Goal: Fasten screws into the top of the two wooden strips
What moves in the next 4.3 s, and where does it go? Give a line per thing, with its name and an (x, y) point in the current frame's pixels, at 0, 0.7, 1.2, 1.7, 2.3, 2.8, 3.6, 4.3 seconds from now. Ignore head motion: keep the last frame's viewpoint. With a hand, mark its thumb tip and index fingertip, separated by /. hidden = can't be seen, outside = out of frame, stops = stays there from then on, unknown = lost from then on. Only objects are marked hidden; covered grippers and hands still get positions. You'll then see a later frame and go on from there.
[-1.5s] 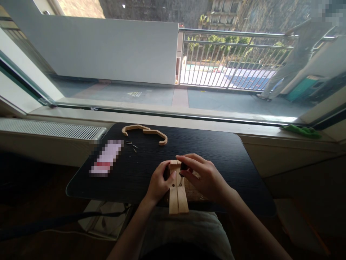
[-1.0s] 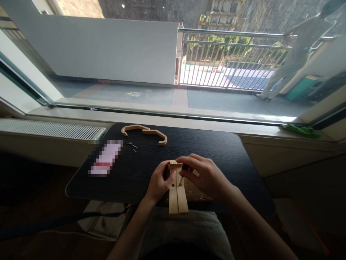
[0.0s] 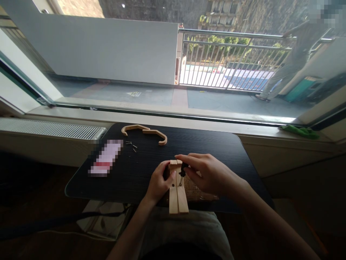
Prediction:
right hand: (185, 169)/(174, 161) (181, 167)/(176, 166) (181, 167)/(181, 169) (181, 170)/(187, 172) (178, 171)/(189, 174) (179, 169)/(190, 177) (176, 168)/(185, 174) (183, 169)/(184, 169)

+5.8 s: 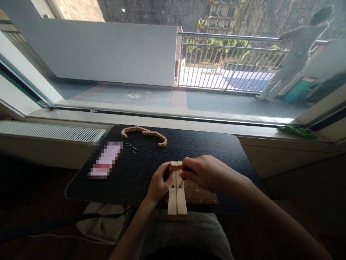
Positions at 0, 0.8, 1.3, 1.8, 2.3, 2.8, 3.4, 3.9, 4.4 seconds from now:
right hand: (180, 174)/(188, 175) (178, 172)/(190, 172) (177, 169)/(186, 173) (179, 177)/(179, 176) (183, 176)/(183, 177) (182, 175)/(180, 175) (182, 175)/(182, 176) (178, 174)/(186, 171) (178, 174)/(188, 174)

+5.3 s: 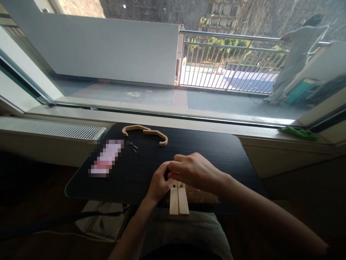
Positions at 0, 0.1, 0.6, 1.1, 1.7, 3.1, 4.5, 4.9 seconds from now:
small black-handled screwdriver: (182, 178) (182, 178) (182, 179) (182, 178) (183, 177) (183, 172) (185, 194) (187, 191)
right hand: (170, 174)/(173, 172) (169, 174)/(174, 173) (169, 172)/(174, 171) (173, 164)/(182, 168) (183, 177)/(179, 176) (175, 174)/(182, 172) (179, 201)/(181, 202) (180, 195)/(182, 192)

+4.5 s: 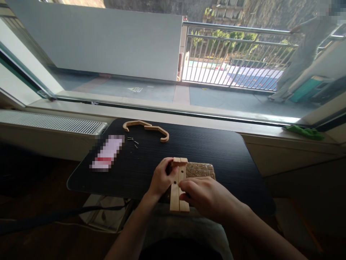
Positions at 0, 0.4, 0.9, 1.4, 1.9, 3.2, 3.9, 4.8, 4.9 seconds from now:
small black-handled screwdriver: (187, 191) (188, 188) (190, 174) (187, 174) (188, 174) (185, 173) stops
right hand: (180, 198)/(183, 199) (182, 192)/(183, 189) (183, 175)/(186, 176) (188, 173)/(177, 160) (187, 175)/(184, 176) (179, 174)/(184, 176) (179, 176)/(184, 178) (181, 174)/(189, 181) (182, 174)/(189, 179)

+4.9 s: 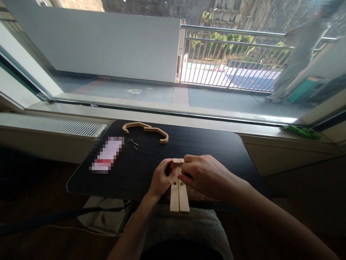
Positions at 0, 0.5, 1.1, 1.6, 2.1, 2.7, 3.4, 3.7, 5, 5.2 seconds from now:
small dark screw: (182, 183) (182, 184) (182, 184) (182, 183) (182, 184) (182, 183) (181, 183) (182, 183) (183, 191) (182, 193)
right hand: (180, 175)/(188, 179) (174, 172)/(181, 172) (185, 169)/(185, 170) (181, 170)/(186, 173) (180, 168)/(187, 170) (179, 168)/(186, 170) (178, 165)/(185, 170) (184, 169)/(177, 169) (182, 171)/(175, 170) (180, 174)/(174, 171)

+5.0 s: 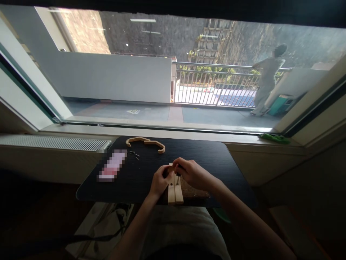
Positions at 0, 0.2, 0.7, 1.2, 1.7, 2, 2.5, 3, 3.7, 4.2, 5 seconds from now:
right hand: (176, 169)/(171, 168) (175, 170)/(170, 169) (175, 170)/(170, 168) (179, 170)/(172, 162) (175, 172)/(170, 164) (175, 171)/(171, 164) (174, 172)/(172, 168) (173, 173)/(176, 170) (170, 168)/(179, 169) (176, 167)/(176, 168) (178, 174)/(174, 166)

